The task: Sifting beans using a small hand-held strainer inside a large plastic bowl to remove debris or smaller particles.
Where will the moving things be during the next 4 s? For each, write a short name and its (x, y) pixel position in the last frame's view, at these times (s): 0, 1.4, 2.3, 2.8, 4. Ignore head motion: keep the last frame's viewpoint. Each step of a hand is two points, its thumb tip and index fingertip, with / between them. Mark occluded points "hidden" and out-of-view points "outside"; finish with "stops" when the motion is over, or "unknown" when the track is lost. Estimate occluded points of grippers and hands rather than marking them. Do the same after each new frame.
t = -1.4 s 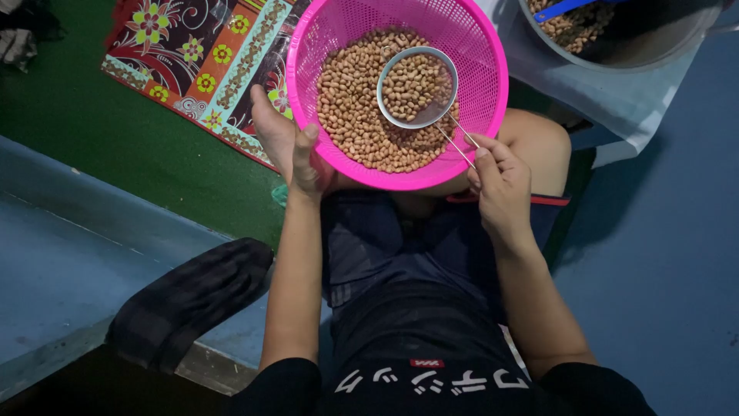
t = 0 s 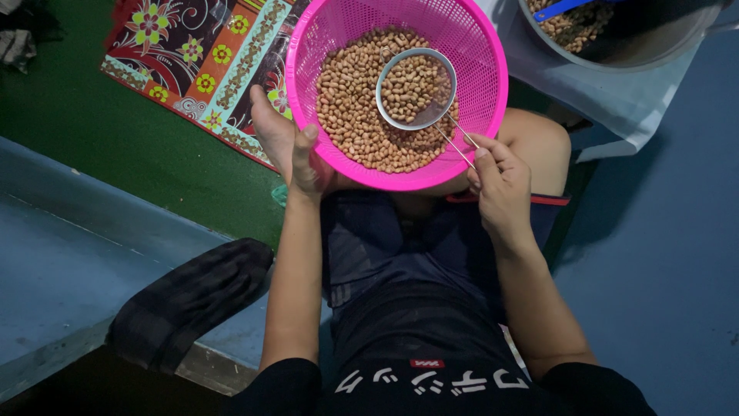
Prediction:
small metal hand strainer: (417, 88) (412, 79) (403, 83) (425, 70) (413, 84)
right hand: (478, 149)/(466, 132) (486, 146)/(472, 129) (481, 148)/(467, 132) (498, 150)/(482, 130) (488, 152)/(472, 135)

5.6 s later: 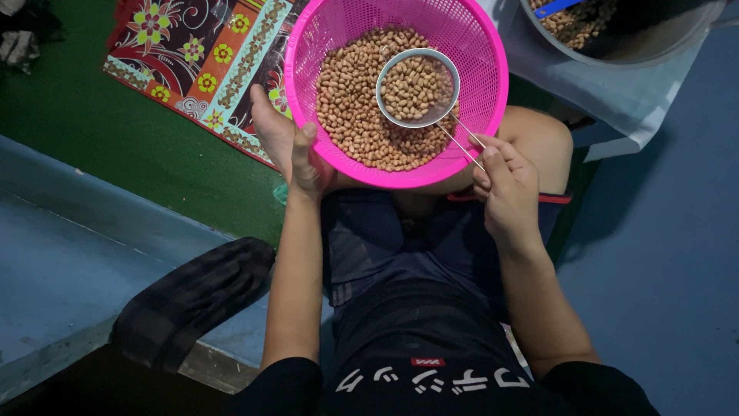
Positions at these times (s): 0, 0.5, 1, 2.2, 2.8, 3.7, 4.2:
small metal hand strainer: (418, 88) (418, 89) (419, 89) (418, 89) (419, 89) (410, 75) (412, 74)
left hand: (313, 127)/(253, 89) (310, 126)/(252, 90) (312, 126)/(254, 88) (314, 127)/(253, 89) (312, 126)/(254, 89) (341, 116)/(290, 69) (327, 111)/(272, 68)

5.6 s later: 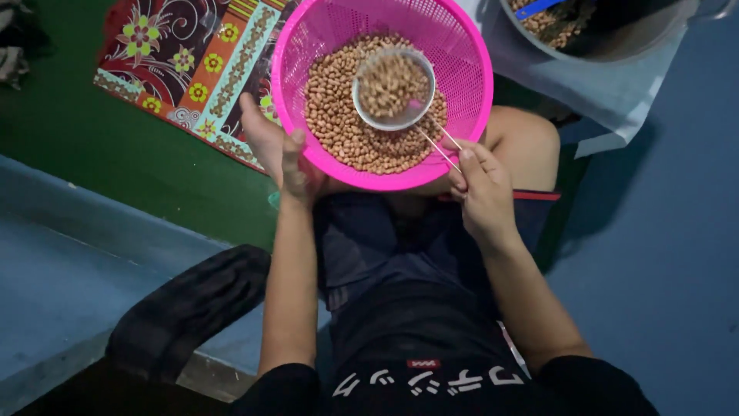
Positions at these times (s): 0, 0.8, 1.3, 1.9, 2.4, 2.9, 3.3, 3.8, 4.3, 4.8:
small metal hand strainer: (394, 89) (401, 83) (399, 54) (416, 41) (438, 77) (387, 116) (383, 78) (385, 86) (399, 53) (394, 70)
left hand: (302, 134)/(246, 98) (307, 127)/(246, 92) (300, 132)/(242, 98) (303, 129)/(243, 95) (298, 140)/(241, 100) (297, 137)/(242, 100) (311, 119)/(250, 82) stops
right hand: (464, 150)/(445, 139) (467, 145)/(451, 134) (472, 142)/(458, 129) (493, 142)/(484, 118) (475, 149)/(462, 127) (457, 154)/(442, 146) (466, 148)/(449, 135) (469, 148)/(449, 144) (476, 145)/(456, 136) (474, 144)/(455, 136)

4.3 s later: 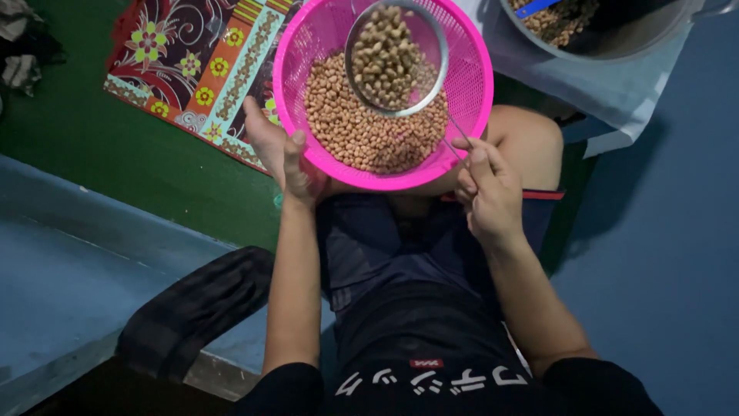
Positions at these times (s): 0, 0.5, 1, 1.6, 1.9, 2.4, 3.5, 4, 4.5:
pink plastic colander bowl: (383, 83) (382, 87) (381, 88) (381, 90) (382, 93) (407, 135) (403, 197) (414, 180) (410, 166)
small metal hand strainer: (397, 58) (393, 74) (389, 94) (393, 64) (431, 86) (448, 133) (397, 242) (412, 200) (443, 181)
left hand: (311, 130)/(253, 97) (311, 130)/(253, 96) (305, 132)/(252, 96) (308, 128)/(250, 94) (294, 136)/(243, 101) (302, 141)/(256, 97) (324, 227)/(320, 182) (329, 181)/(345, 137) (330, 179)/(344, 132)
right hand: (476, 146)/(456, 138) (474, 146)/(455, 138) (467, 148)/(448, 141) (478, 157)/(471, 136) (497, 145)/(484, 131) (512, 191)/(498, 161) (472, 241)/(474, 222) (473, 231)/(475, 225) (477, 231)/(471, 205)

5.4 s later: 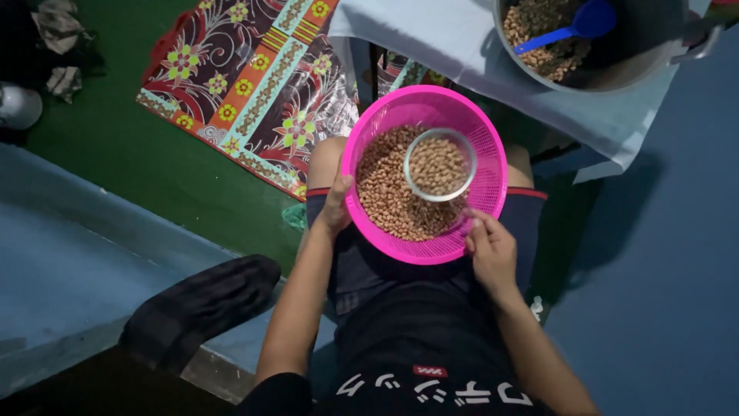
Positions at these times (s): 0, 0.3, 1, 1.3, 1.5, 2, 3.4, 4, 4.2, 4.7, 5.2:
small metal hand strainer: (440, 165) (449, 157) (446, 176) (430, 185) (433, 171) (430, 168) (435, 162) (437, 163) (438, 157) (451, 149) (454, 151)

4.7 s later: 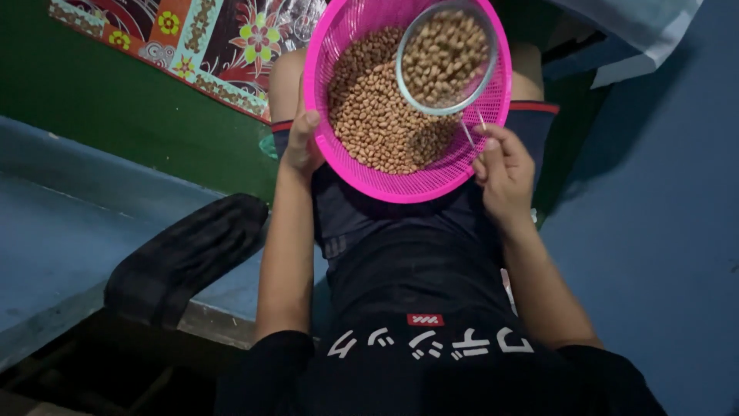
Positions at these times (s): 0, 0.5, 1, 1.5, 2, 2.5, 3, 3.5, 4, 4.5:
small metal hand strainer: (447, 58) (450, 60) (443, 71) (429, 81) (419, 82) (421, 93) (413, 103) (403, 85) (421, 78) (431, 65)
right hand: (490, 139)/(477, 131) (490, 138)/(478, 131) (485, 137)/(473, 131) (477, 141)/(464, 136) (472, 143)/(458, 137) (476, 148)/(464, 143) (473, 149)/(459, 144) (465, 144)/(451, 137) (479, 149)/(466, 141) (482, 145)/(468, 133)

